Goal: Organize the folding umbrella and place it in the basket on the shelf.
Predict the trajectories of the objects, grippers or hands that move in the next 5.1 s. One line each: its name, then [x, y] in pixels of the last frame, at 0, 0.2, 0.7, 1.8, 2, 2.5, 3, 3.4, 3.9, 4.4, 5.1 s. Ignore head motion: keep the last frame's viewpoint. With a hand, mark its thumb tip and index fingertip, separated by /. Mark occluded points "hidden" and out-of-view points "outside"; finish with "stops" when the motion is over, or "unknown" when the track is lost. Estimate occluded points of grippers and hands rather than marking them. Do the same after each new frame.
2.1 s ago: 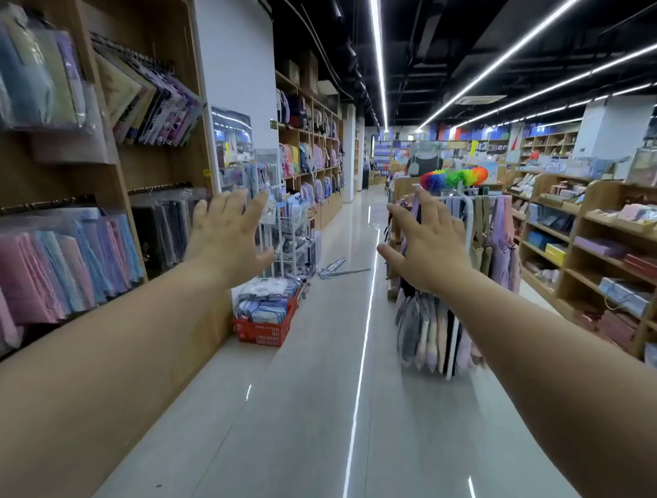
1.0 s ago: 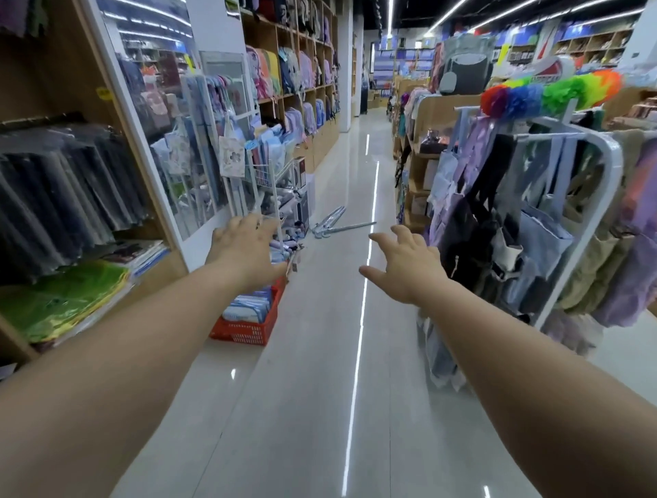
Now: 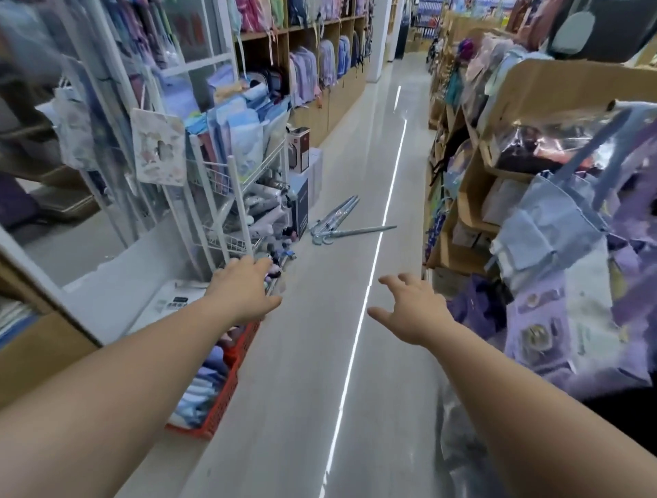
pale blue-green folding umbrella: hidden hidden hidden [245, 227] [245, 227] [245, 227] [245, 227] [242, 229] [245, 225] [251, 219] [253, 205]
lavender folding umbrella with cloud drawing: hidden hidden hidden [265, 215] [265, 215] [264, 230] [265, 230] [265, 233] [266, 230] [272, 224] [272, 224]
left hand: [284, 295]/[270, 268] [302, 253]/[287, 234] [300, 201]/[285, 193] [284, 208]/[268, 214] [279, 217]/[264, 222] [274, 232]/[256, 228] [269, 228]/[258, 226] [267, 231]/[256, 230] [268, 229]/[257, 229] [256, 217]/[254, 213] [253, 211]/[250, 210]
right hand: [368, 306]/[380, 275] [365, 256]/[374, 237] [337, 196]/[337, 190] [288, 196]/[278, 197] [279, 204]/[268, 205] [272, 219]/[260, 220] [272, 221]/[260, 224] [251, 227]/[235, 226] [250, 223]/[242, 225] [251, 223]/[240, 223] [256, 198]/[244, 194]

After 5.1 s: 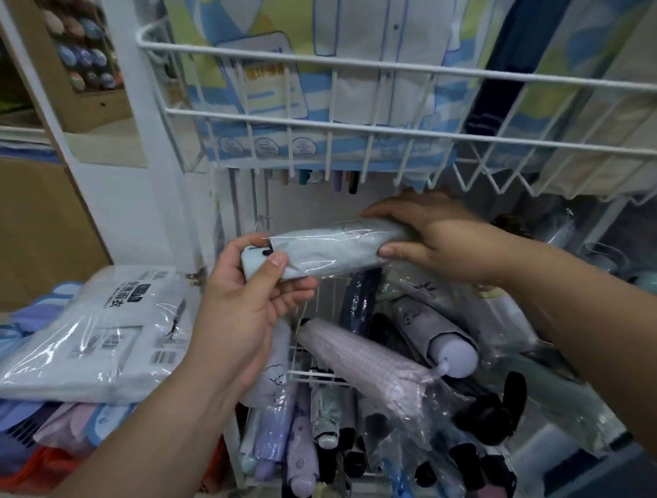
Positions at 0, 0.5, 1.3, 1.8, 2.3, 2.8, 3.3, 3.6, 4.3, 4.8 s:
pale blue-green folding umbrella: [328, 249] [496, 237] [524, 248] stops
lavender folding umbrella with cloud drawing: [270, 365] [270, 365] [270, 365] [264, 360] [280, 305] [270, 296] [281, 299] [281, 273] stops
white folding umbrella in clear wrap: [337, 237] [337, 237] [339, 243] [338, 241] [328, 244] [330, 245] [361, 273] [361, 268] [361, 271] [372, 271]
left hand: [280, 256]/[274, 241] [452, 228]/[439, 199] [286, 286]/[286, 263] [294, 335]/[281, 293] [295, 300]/[272, 261] [285, 293]/[264, 255] [290, 306]/[281, 267] [277, 315]/[282, 282] [360, 325]/[343, 336] [353, 331]/[341, 309]
right hand: [377, 245]/[365, 210] [542, 254]/[558, 217] [376, 269]/[378, 233] [309, 313]/[302, 288] [339, 253]/[325, 225] [348, 242]/[330, 224] [365, 269]/[360, 243] [366, 265]/[362, 244] [369, 270]/[365, 241] [380, 272]/[374, 241]

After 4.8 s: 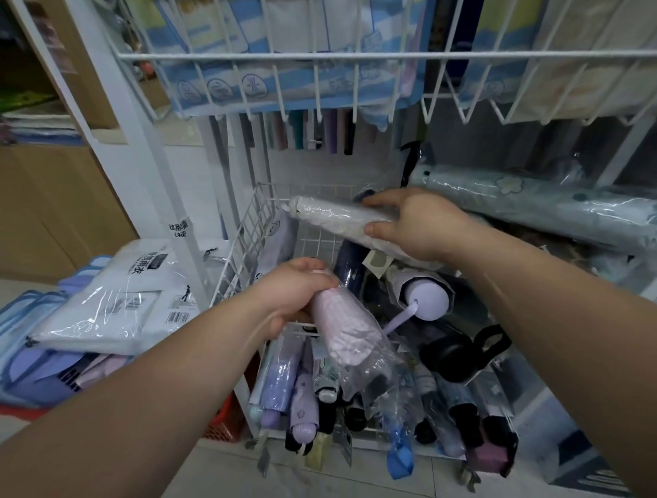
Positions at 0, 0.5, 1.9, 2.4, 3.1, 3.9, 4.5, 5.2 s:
white folding umbrella in clear wrap: [354, 223] [350, 218] [309, 269] [353, 224] [344, 222] [280, 248] [259, 270] [233, 279]
pink checked folding umbrella: [342, 318] [308, 319] [240, 344] [299, 266] [299, 272] [293, 267] [295, 246] [295, 246]
navy folding umbrella: [351, 262] [351, 262] [351, 262] [351, 262] [351, 262] [351, 262] [351, 262] [350, 245]
left hand: [340, 284]/[332, 266] [313, 284]/[320, 264] [254, 318]/[271, 274] [310, 242]/[311, 204] [330, 251]/[311, 216] [307, 278]/[307, 250] [321, 283]/[318, 248] [311, 298]/[317, 251]
right hand: [363, 225]/[362, 196] [367, 221]/[367, 193] [348, 255]/[336, 232] [372, 216]/[379, 190] [370, 222]/[372, 201] [335, 229]/[340, 225] [343, 258]/[340, 257] [332, 255]/[338, 253]

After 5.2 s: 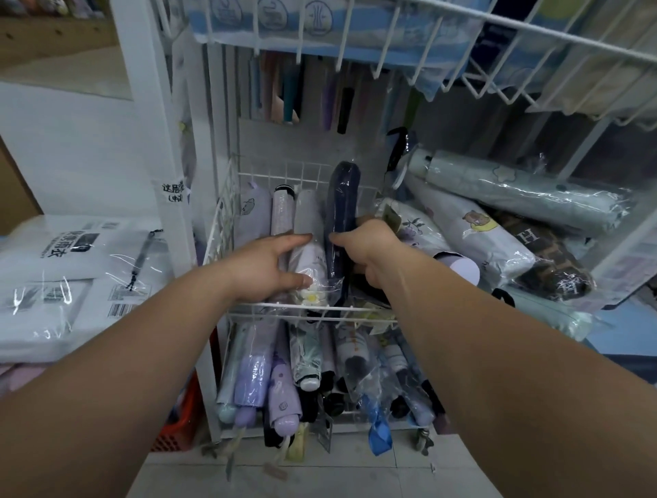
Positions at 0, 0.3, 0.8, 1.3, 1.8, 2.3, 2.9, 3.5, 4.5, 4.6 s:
white folding umbrella in clear wrap: [309, 249] [309, 247] [318, 210] stops
navy folding umbrella: [342, 228] [341, 226] [357, 224] [353, 223] [276, 212] [266, 220] [264, 221] [265, 227] [249, 218] [252, 215]
left hand: [311, 281]/[312, 232] [312, 280]/[312, 230] [332, 289]/[335, 241] [328, 288]/[330, 235] [273, 257]/[269, 215] [247, 280]/[261, 249] [277, 294]/[266, 227] [266, 281]/[261, 230] [254, 264]/[254, 247] [257, 263]/[255, 245]
right hand: [330, 237]/[333, 235] [324, 242]/[347, 223] [350, 222]/[360, 198] [347, 218]/[363, 193] [267, 223]/[282, 213] [257, 239]/[267, 200] [268, 242]/[270, 205] [266, 257]/[275, 212] [279, 252]/[259, 236] [280, 251]/[261, 233]

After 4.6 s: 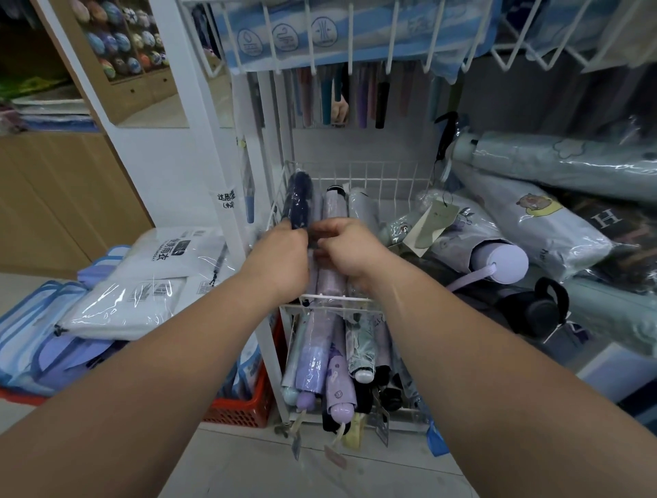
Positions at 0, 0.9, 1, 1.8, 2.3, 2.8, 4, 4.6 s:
pale blue-green folding umbrella: [567, 162] [644, 148] [640, 151] [390, 167] [324, 230] [322, 229] [324, 215] [324, 215]
light grey folding umbrella with bear print: [532, 216] [532, 216] [532, 216] [532, 216] [532, 216] [532, 216] [514, 203] [495, 186]
left hand: [303, 259]/[302, 244] [570, 175]/[552, 138] [557, 171]/[553, 134] [363, 166]/[354, 139] [315, 229]/[321, 202] [324, 241]/[317, 211] [507, 189]/[497, 164] [504, 194]/[492, 160]
right hand: [323, 247]/[307, 232] [607, 170]/[589, 132] [609, 170]/[589, 130] [386, 164]/[388, 157] [322, 233]/[338, 210] [322, 242]/[330, 216] [534, 196]/[538, 178] [501, 189]/[505, 152]

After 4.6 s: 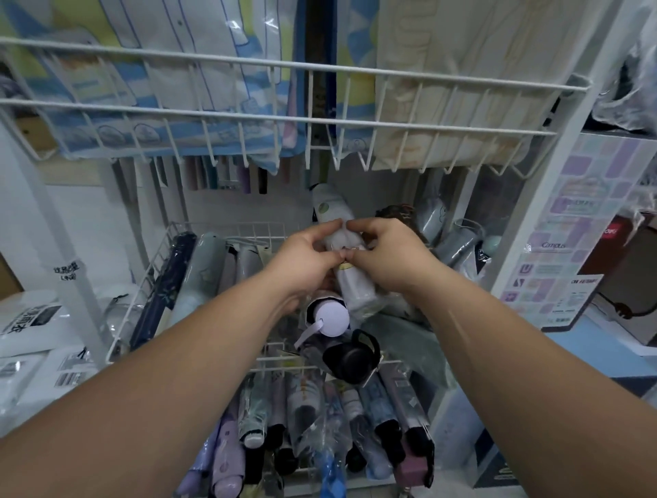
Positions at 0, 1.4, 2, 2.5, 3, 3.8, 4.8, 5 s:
light grey folding umbrella with bear print: [344, 246] [227, 292] [220, 293] [227, 279] stops
brown H-patterned folding umbrella: [400, 218] [400, 218] [400, 218] [400, 218] [400, 218] [402, 246] [163, 275] [161, 283]
left hand: [347, 254]/[340, 225] [230, 309]/[231, 271] [220, 326]/[227, 281] [275, 286]/[277, 267] [334, 292]/[332, 295] [350, 250]/[348, 225] [170, 286]/[183, 253] [174, 286]/[188, 255]
right hand: [341, 250]/[347, 219] [224, 305]/[248, 282] [217, 312]/[236, 284] [310, 257]/[315, 246] [344, 296]/[343, 277] [396, 259]/[407, 222] [176, 292]/[187, 289] [224, 259]/[233, 249]

